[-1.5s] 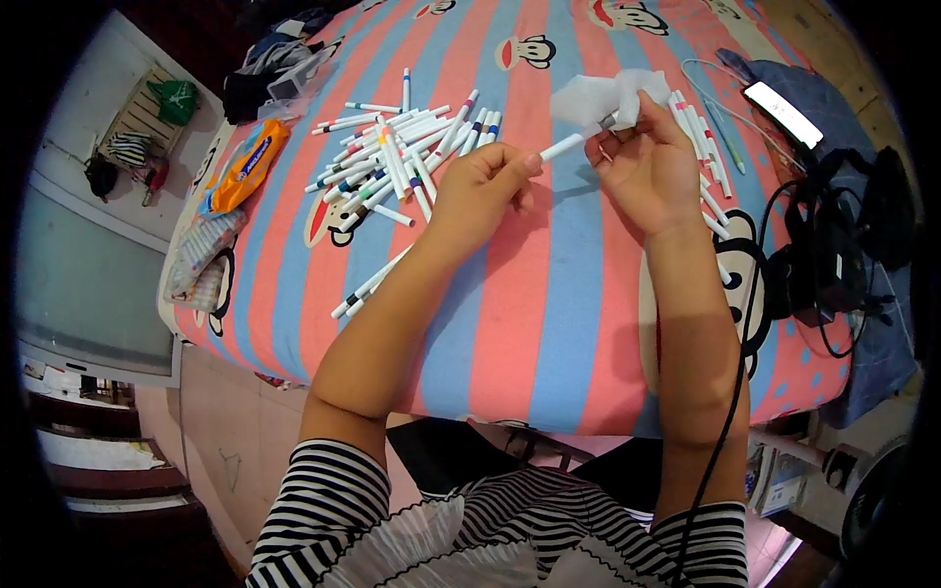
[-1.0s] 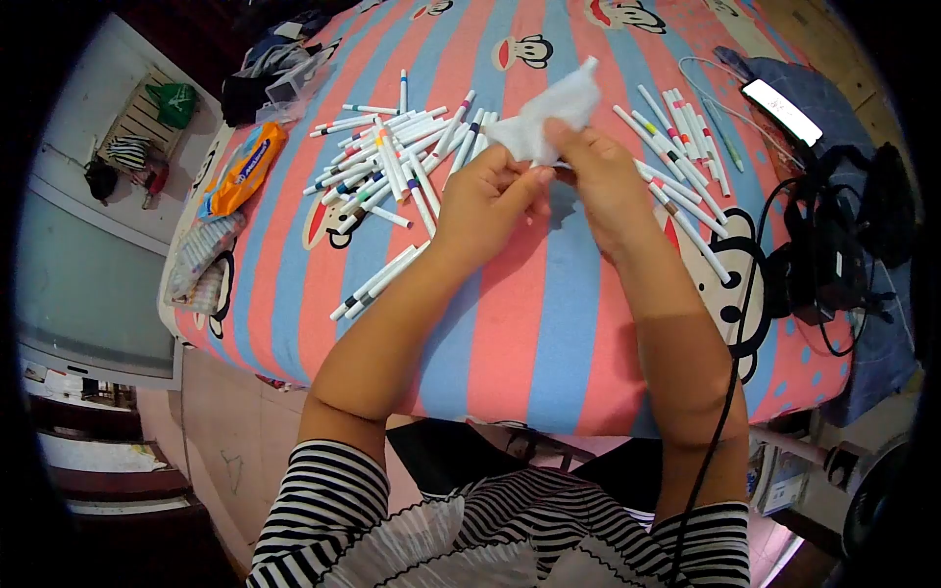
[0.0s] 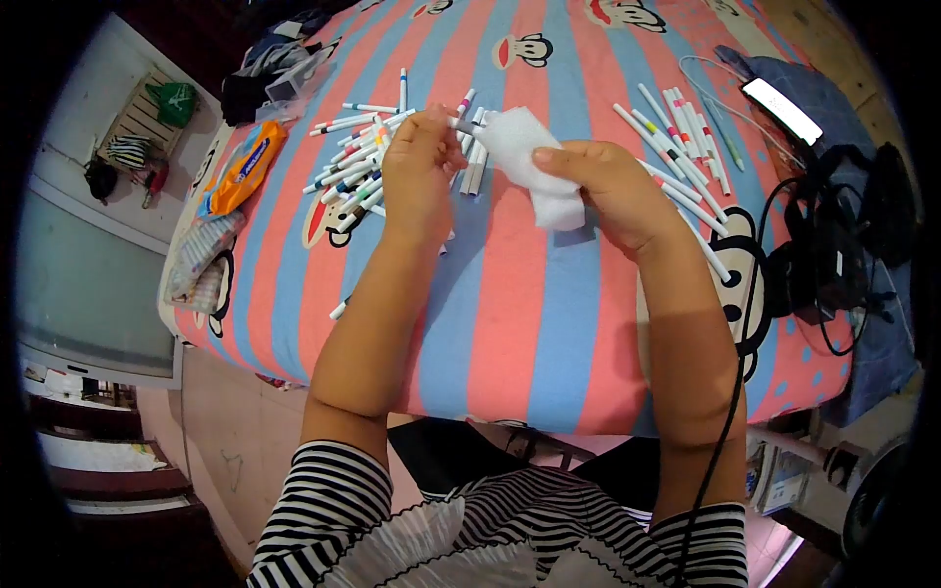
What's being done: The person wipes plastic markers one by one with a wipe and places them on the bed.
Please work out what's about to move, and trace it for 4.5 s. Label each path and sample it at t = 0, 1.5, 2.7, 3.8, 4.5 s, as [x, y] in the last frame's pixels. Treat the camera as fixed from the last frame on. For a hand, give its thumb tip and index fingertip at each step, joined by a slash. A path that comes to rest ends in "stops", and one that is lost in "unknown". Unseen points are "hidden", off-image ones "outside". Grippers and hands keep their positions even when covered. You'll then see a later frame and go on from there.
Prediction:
white wet wipe: [534, 165] [589, 99] [608, 90] [631, 90] [615, 95]
white marker with grey band: [512, 144] [570, 134] [573, 138] [579, 143] [566, 142]
left hand: [434, 109]/[455, 120] [541, 175]/[537, 174] [538, 163]/[551, 186] [535, 160]/[553, 194] [542, 175]/[532, 168]
right hand: [541, 151]/[536, 180] [594, 106]/[579, 118] [623, 93]/[605, 97] [645, 86]/[629, 98] [633, 89]/[612, 106]

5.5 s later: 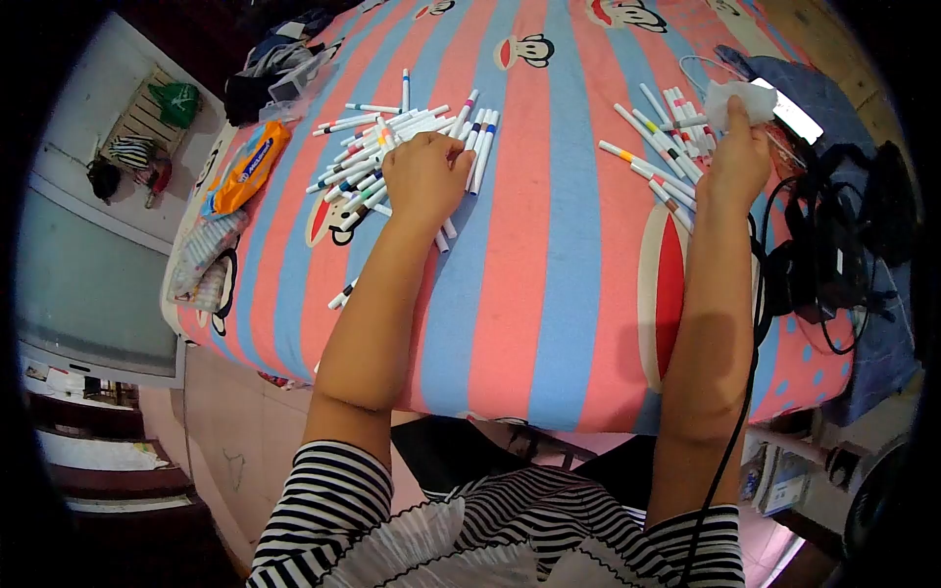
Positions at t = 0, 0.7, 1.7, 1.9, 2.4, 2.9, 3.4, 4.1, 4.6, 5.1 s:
white wet wipe: [738, 103] [641, 114] [572, 107] [541, 119] [627, 95] [625, 89] [617, 91] [577, 104] [566, 108] [509, 181]
white marker with magenta band: [460, 121] [491, 102] [568, 125] [557, 107] [584, 148] [587, 141] [578, 132] [571, 126] [566, 124] [511, 187]
left hand: [467, 154]/[456, 147] [467, 130]/[471, 118] [545, 176]/[539, 162] [541, 174]/[534, 163] [552, 191]/[547, 180] [551, 176]/[564, 182] [536, 163]/[536, 161] [542, 164]/[550, 169] [523, 146]/[525, 147] [467, 116]/[487, 128]
right hand: [742, 97]/[731, 101] [683, 101]/[655, 90] [607, 106]/[576, 97] [561, 123]/[538, 128] [643, 90]/[628, 87] [644, 88]/[631, 83] [650, 90]/[633, 89] [590, 104]/[572, 109] [568, 115]/[555, 125] [513, 186]/[508, 192]

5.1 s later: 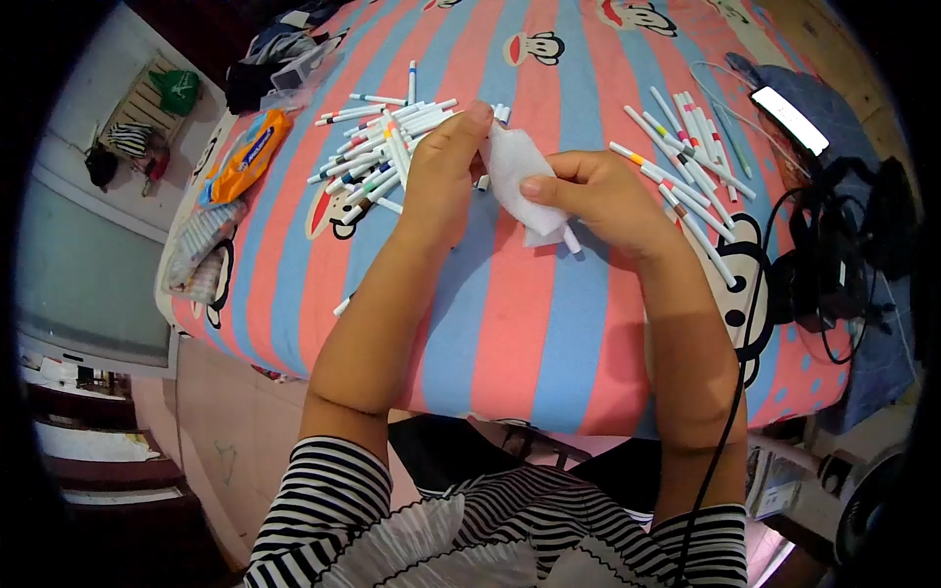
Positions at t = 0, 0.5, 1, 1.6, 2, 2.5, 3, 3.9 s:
white wet wipe: [523, 179] [540, 187] [550, 176] [572, 152] [621, 115] [626, 95] [583, 101] [601, 110]
white marker with magenta band: [528, 185] [546, 183] [525, 148] [517, 127] [568, 136] [592, 148] [573, 133] [579, 143]
left hand: [483, 110]/[502, 123] [492, 117]/[517, 125] [454, 102]/[480, 95] [448, 102]/[450, 91] [522, 152]/[523, 151] [560, 187]/[565, 192] [554, 169]/[566, 182] [562, 189]/[547, 185]
right hand: [528, 185]/[520, 190] [543, 171]/[528, 190] [558, 164]/[545, 181] [580, 135]/[562, 152] [633, 102]/[618, 114] [644, 97]/[618, 94] [612, 104]/[585, 105] [607, 105]/[590, 115]

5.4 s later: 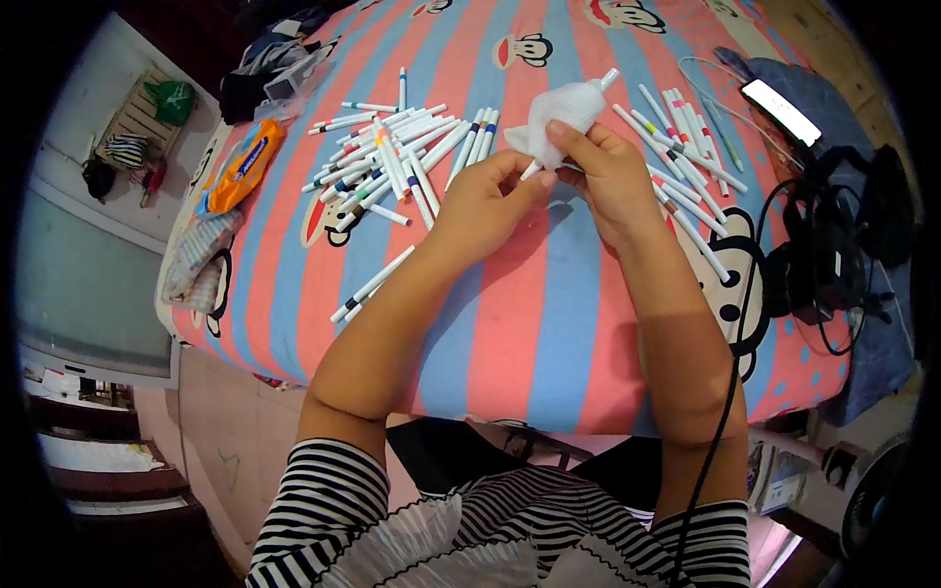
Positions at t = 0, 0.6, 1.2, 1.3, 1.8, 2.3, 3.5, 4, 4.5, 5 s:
white wet wipe: [557, 118] [623, 95] [634, 93] [651, 92] [740, 106] [685, 95] [558, 113] [556, 120] [614, 98] [582, 111]
white marker with magenta band: [568, 125] [568, 134] [558, 128] [569, 124] [698, 155] stops
white marker with blue band: [485, 147] [485, 147] [485, 147] [485, 147] [485, 147] [502, 152] [555, 121] [567, 130] [575, 145] [568, 140]
left hand: [545, 174]/[541, 189] [522, 152]/[528, 183] [504, 142]/[519, 169] [509, 145]/[520, 163] [493, 175]/[481, 160] [496, 189]/[488, 167] [530, 165]/[532, 145] [533, 170]/[535, 156] [539, 166]/[548, 173] [547, 179]/[534, 173]
right hand: [558, 122]/[546, 129] [630, 93]/[617, 97] [635, 88]/[623, 94] [649, 87]/[640, 91] [740, 98]/[735, 99] [709, 89]/[693, 87] [581, 113]/[554, 105] [567, 117]/[549, 121] [641, 91]/[619, 88] [598, 105]/[578, 107]

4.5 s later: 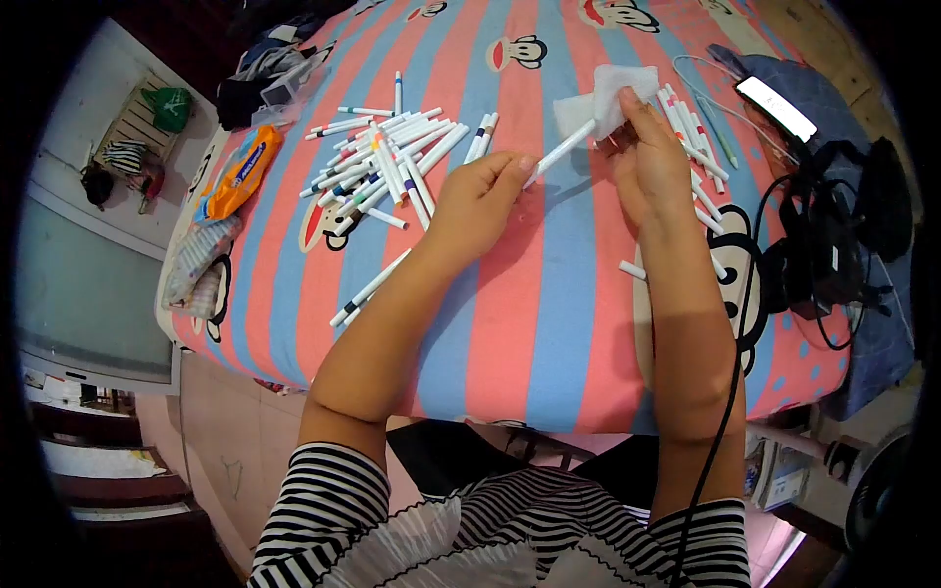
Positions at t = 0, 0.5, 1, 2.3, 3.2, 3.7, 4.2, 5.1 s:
white wet wipe: [607, 98] [575, 112] [585, 111] [561, 122] [608, 116] [548, 143] [540, 144] [531, 125]
white marker with blue band: [568, 146] [560, 141] [560, 139] [568, 129] [560, 135] [489, 129] [478, 149] [471, 161]
left hand: [533, 168]/[543, 174] [542, 180]/[529, 174] [533, 178]/[525, 167] [534, 177]/[528, 172] [515, 155]/[511, 155] [435, 115]/[461, 125] [442, 116]/[473, 120] [468, 124]/[485, 119]
right hand: [634, 90]/[612, 88] [591, 105]/[571, 108] [606, 101]/[588, 109] [575, 111]/[558, 117] [640, 100]/[615, 95] [572, 116]/[546, 122] [552, 122]/[530, 144] [555, 120]/[536, 133]

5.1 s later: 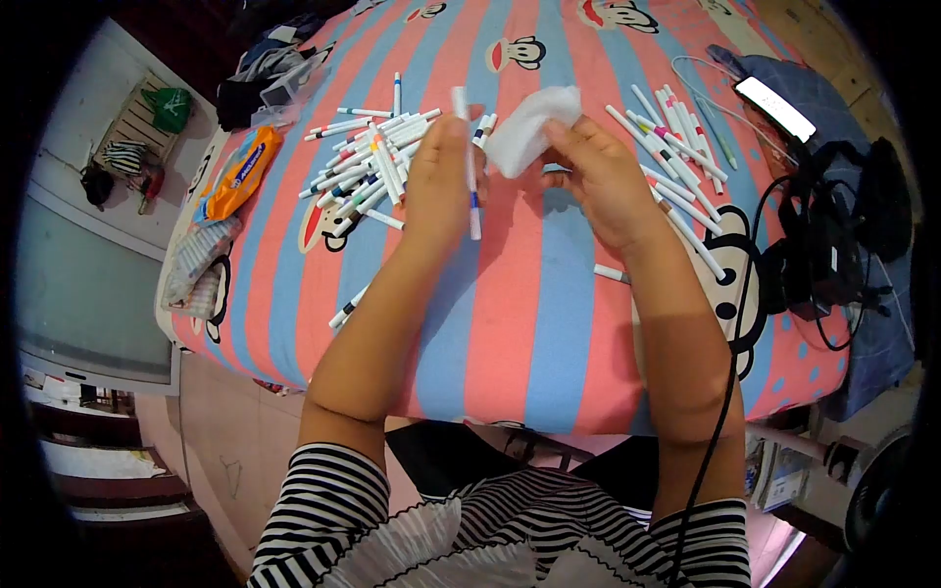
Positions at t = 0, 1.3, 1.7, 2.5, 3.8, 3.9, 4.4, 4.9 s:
white wet wipe: [529, 126] [541, 137] [576, 113] [579, 111] [582, 112] [556, 121] [635, 95] [680, 96]
white marker with blue band: [469, 162] [550, 121] [566, 135] [570, 131] [563, 135] [558, 135] [571, 140] [620, 235]
left hand: [466, 125]/[483, 120] [533, 176]/[523, 173] [539, 185]/[530, 184] [530, 174]/[529, 179] [530, 169]/[530, 174] [527, 164]/[533, 177] [526, 168]/[530, 183] [600, 242]/[598, 213]
right hand: [553, 121]/[534, 134] [542, 138]/[533, 148] [596, 99]/[575, 108] [591, 100]/[575, 110] [591, 102]/[578, 112] [565, 116]/[554, 125] [656, 88]/[640, 91] [712, 92]/[700, 91]

